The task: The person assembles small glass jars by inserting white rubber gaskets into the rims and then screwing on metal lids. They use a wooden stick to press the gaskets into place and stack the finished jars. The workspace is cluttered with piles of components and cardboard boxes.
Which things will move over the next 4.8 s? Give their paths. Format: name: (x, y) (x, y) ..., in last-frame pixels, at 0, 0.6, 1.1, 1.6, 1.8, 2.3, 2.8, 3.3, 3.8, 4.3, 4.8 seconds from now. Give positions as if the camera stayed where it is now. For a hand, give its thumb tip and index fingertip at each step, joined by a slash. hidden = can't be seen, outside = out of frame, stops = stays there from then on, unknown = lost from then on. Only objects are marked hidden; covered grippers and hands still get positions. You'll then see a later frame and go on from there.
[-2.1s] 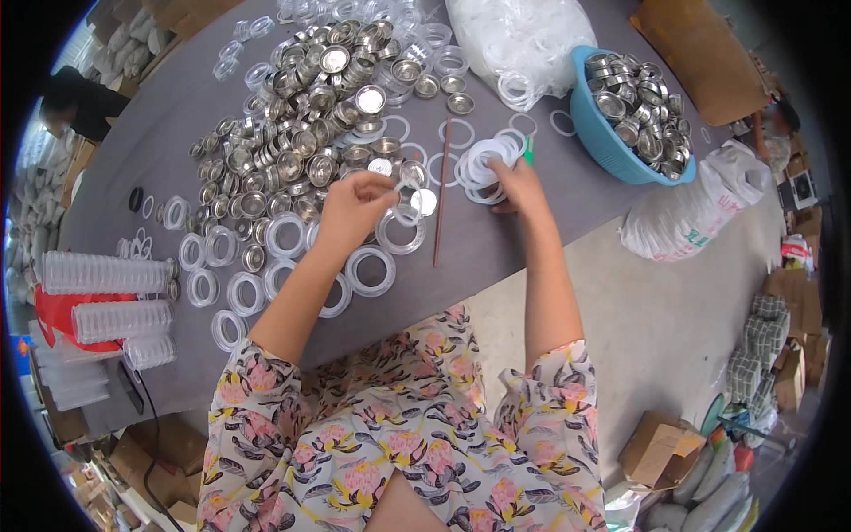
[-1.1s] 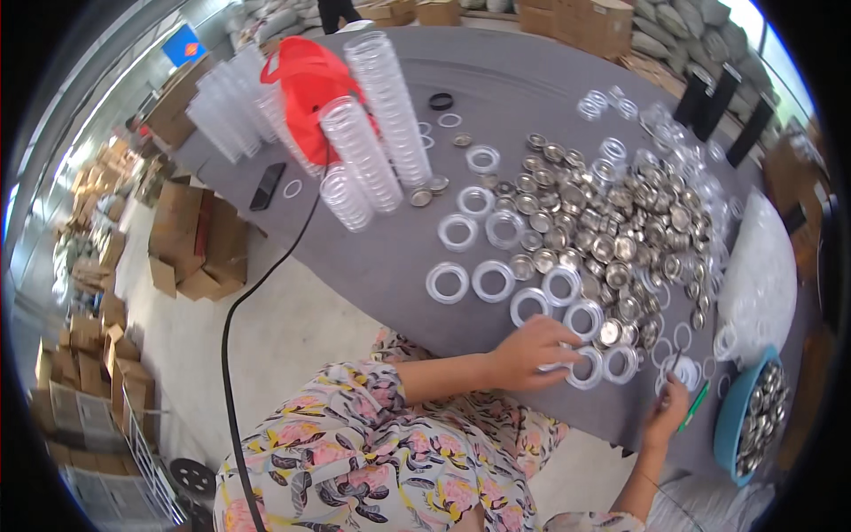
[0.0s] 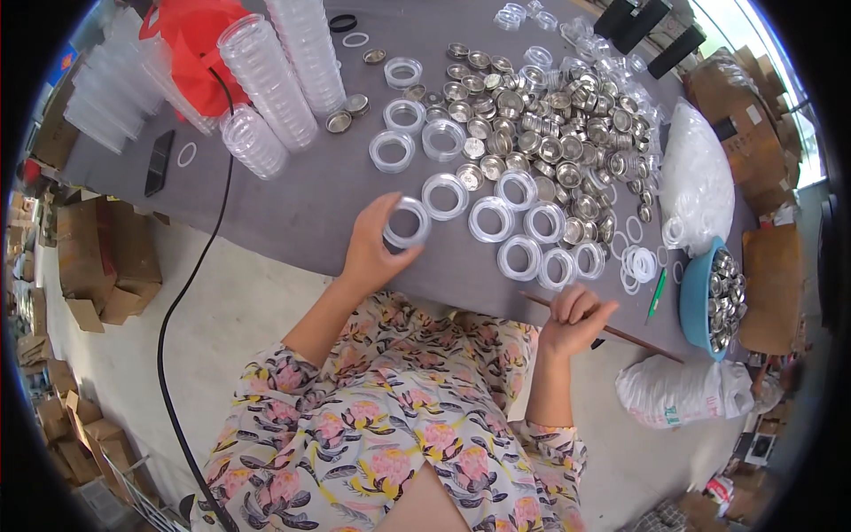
brown wooden stick: (604, 329) (531, 272) (511, 260) (532, 270) (521, 271) (525, 267) (511, 238) (529, 263) (555, 281) (541, 266) (524, 233)
clear plastic lid ring: (406, 222) (430, 271) (428, 271) (427, 268) (430, 271) (428, 269) (428, 267) (422, 244) hidden hidden hidden
clear plastic lid ring: (391, 150) (391, 150) (391, 150) (391, 150) (391, 150) (391, 150) (391, 150) (391, 150) (421, 244) stops
left hand: (419, 248)/(398, 194) (429, 302)/(416, 281) (435, 302)/(426, 245) (432, 301)/(422, 256) (428, 305)/(412, 286) (436, 295)/(422, 252) (437, 295)/(422, 241) (408, 232)/(402, 199) (404, 270)/(416, 264) (417, 282)/(422, 248) (436, 279)/(424, 219)
right hand: (620, 302)/(576, 325) (532, 240)/(497, 289) (501, 232)/(468, 273) (526, 238)/(497, 287) (512, 239)/(484, 291) (512, 229)/(486, 272) (477, 202)/(464, 250) (531, 225)/(491, 270) (569, 247)/(521, 282) (547, 228)/(504, 273) (492, 193)/(473, 242)

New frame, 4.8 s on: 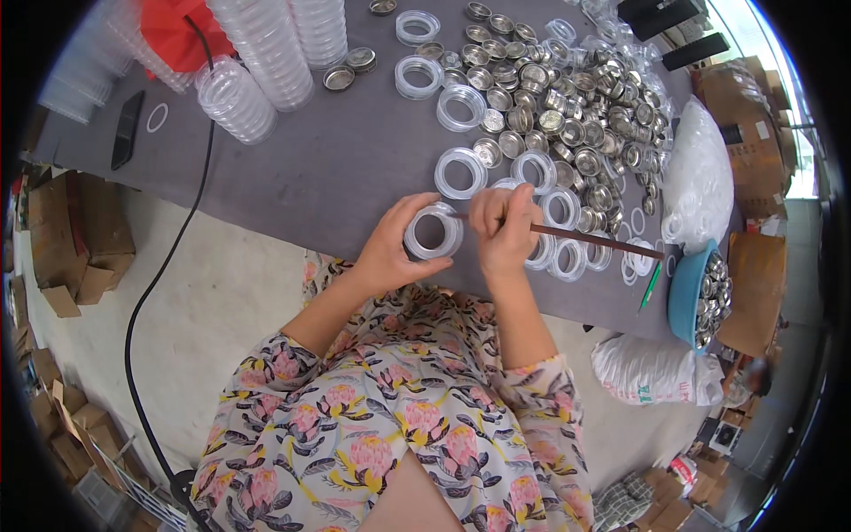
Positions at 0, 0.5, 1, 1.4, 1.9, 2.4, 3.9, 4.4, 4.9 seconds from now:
brown wooden stick: (556, 231) (554, 264) (596, 298) (585, 289) (555, 249) (543, 258) (579, 276) (558, 251) (568, 228)
clear plastic lid ring: (460, 173) (460, 173) (458, 162) (432, 232) (432, 235) (430, 238) hidden hidden hidden
clear plastic lid ring: (419, 77) (419, 77) (419, 77) (419, 77) (419, 77) (419, 77) (439, 234) stops
left hand: (446, 264)/(436, 197) (441, 259)/(433, 194) (425, 185)/(441, 176) (405, 268)/(435, 242) (443, 270)/(437, 197) (445, 269)/(436, 200) (418, 274)/(439, 242) (448, 275)/(448, 199) (448, 274)/(444, 198)
right hand: (531, 185)/(498, 233) (545, 217)/(499, 250) (616, 266)/(555, 290) (601, 251)/(539, 285) (544, 203)/(499, 241) (519, 192)/(481, 241) (585, 230)/(531, 283) (555, 203)/(506, 246) (528, 167)/(490, 231)

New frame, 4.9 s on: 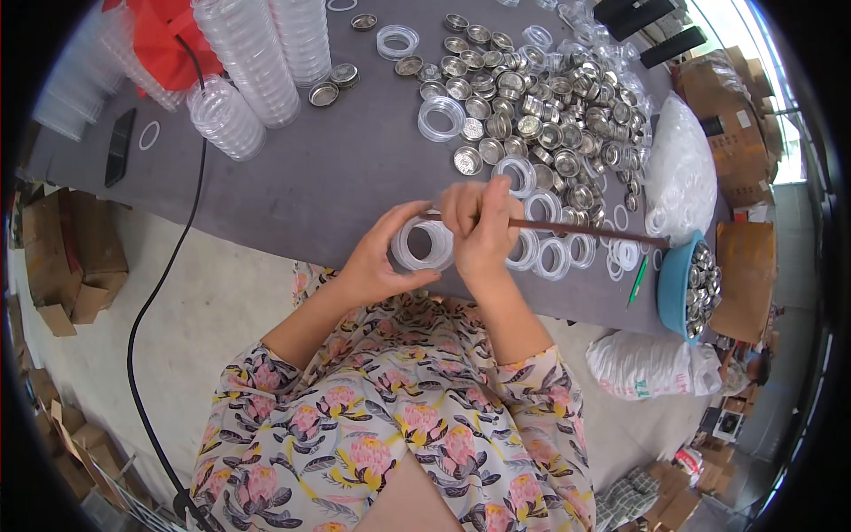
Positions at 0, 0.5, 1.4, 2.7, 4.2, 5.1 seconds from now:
brown wooden stick: (543, 225) (553, 210) (592, 289) (554, 257) (460, 254) (534, 232)
clear plastic lid ring: (440, 118) (440, 118) (425, 130) stops
clear plastic lid ring: (490, 205) (490, 205) (490, 205) (431, 240) (392, 228) (318, 122)
left hand: (434, 278)/(426, 205) (435, 278)/(425, 205) (425, 171)/(439, 154) (442, 282)/(436, 201) (382, 267)/(344, 194) (337, 155)/(297, 115)
right hand: (501, 170)/(470, 233) (506, 162)/(478, 224) (625, 269)/(572, 260) (550, 217)/(500, 268) (448, 237)/(439, 224) (490, 229)/(471, 217)

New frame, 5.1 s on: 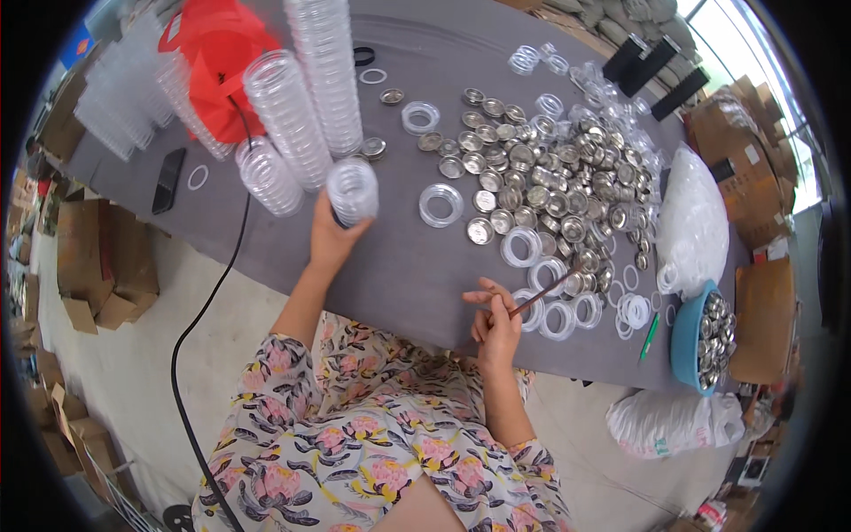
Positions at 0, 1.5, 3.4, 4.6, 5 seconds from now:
brown wooden stick: (539, 295) (543, 341) (579, 350) (549, 318) (562, 341)
clear plastic lid ring: (525, 310) (465, 321) hidden hidden hidden
clear plastic lid ring: (521, 246) (521, 246) (472, 313) stops
left hand: (368, 220)/(335, 181) (467, 349)/(464, 287) (474, 343)/(479, 284) (468, 339)/(464, 291) (468, 343)/(468, 314)
right hand: (499, 293)/(482, 282) (542, 316)/(502, 349) (590, 322)/(542, 351) (541, 285)/(506, 316) (554, 305)/(521, 338)

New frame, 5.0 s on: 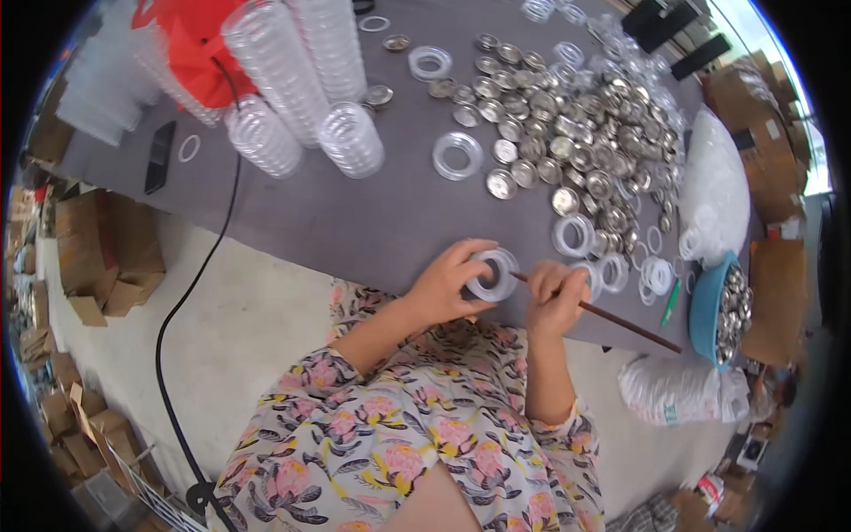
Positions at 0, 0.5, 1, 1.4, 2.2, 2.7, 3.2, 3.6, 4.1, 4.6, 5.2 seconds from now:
brown wooden stick: (594, 310) (599, 309) (592, 307) (595, 302) (594, 288) (588, 285) (610, 289) (603, 317) (619, 315) (600, 287) (612, 281)
clear plastic lid ring: (492, 274) (494, 273) (496, 273) (494, 269) (495, 272) (494, 273) (501, 252) (501, 252) hidden hidden hidden
clear plastic lid ring: (428, 64) (428, 64) (428, 64) (428, 64) (428, 64) (428, 64) (428, 64) (422, 61) (498, 258) stops
left hand: (489, 307)/(489, 275) (483, 303)/(489, 291) (493, 301)/(492, 291) (486, 283)/(499, 242) (496, 303)/(492, 245) (495, 301)/(490, 245) (493, 275)/(497, 210) (435, 70)/(430, 63) (471, 272)/(491, 265) (494, 286)/(497, 223) (489, 292)/(493, 259)
right hand: (587, 270)/(549, 304) (603, 277)/(563, 315) (608, 277)/(569, 313) (603, 271)/(563, 310) (590, 252)/(548, 282) (571, 236)/(542, 280) (630, 263)/(583, 288) (629, 306)/(586, 296) (643, 298)/(602, 310) (606, 255)/(560, 291) (615, 244)/(573, 285)

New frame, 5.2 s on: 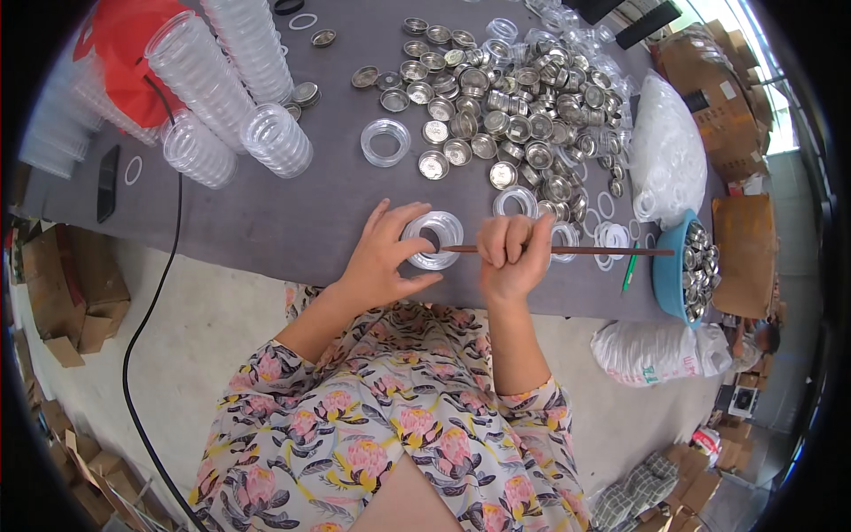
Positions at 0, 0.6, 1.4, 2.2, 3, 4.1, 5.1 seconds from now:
brown wooden stick: (556, 250) (536, 248) (541, 229) (500, 298) (537, 240) (552, 241) (583, 271)
clear plastic lid ring: (532, 254) (532, 254) (532, 254) (478, 238) (432, 240) (432, 236) hidden
clear plastic lid ring: (515, 205) (515, 205) (515, 205) (515, 205) (515, 205) (515, 205) (444, 236)
left hand: (432, 276)/(430, 242) (436, 275)/(436, 229) (441, 275)/(424, 212) (441, 273)/(423, 199) (443, 275)/(437, 205) (441, 280)/(419, 199) (448, 274)/(448, 200)
right hand: (554, 212)/(514, 259) (531, 214)/(498, 263) (509, 181)/(480, 229) (482, 278)/(481, 266) (535, 208)/(496, 255) (548, 202)/(525, 219) (613, 238)/(572, 287)

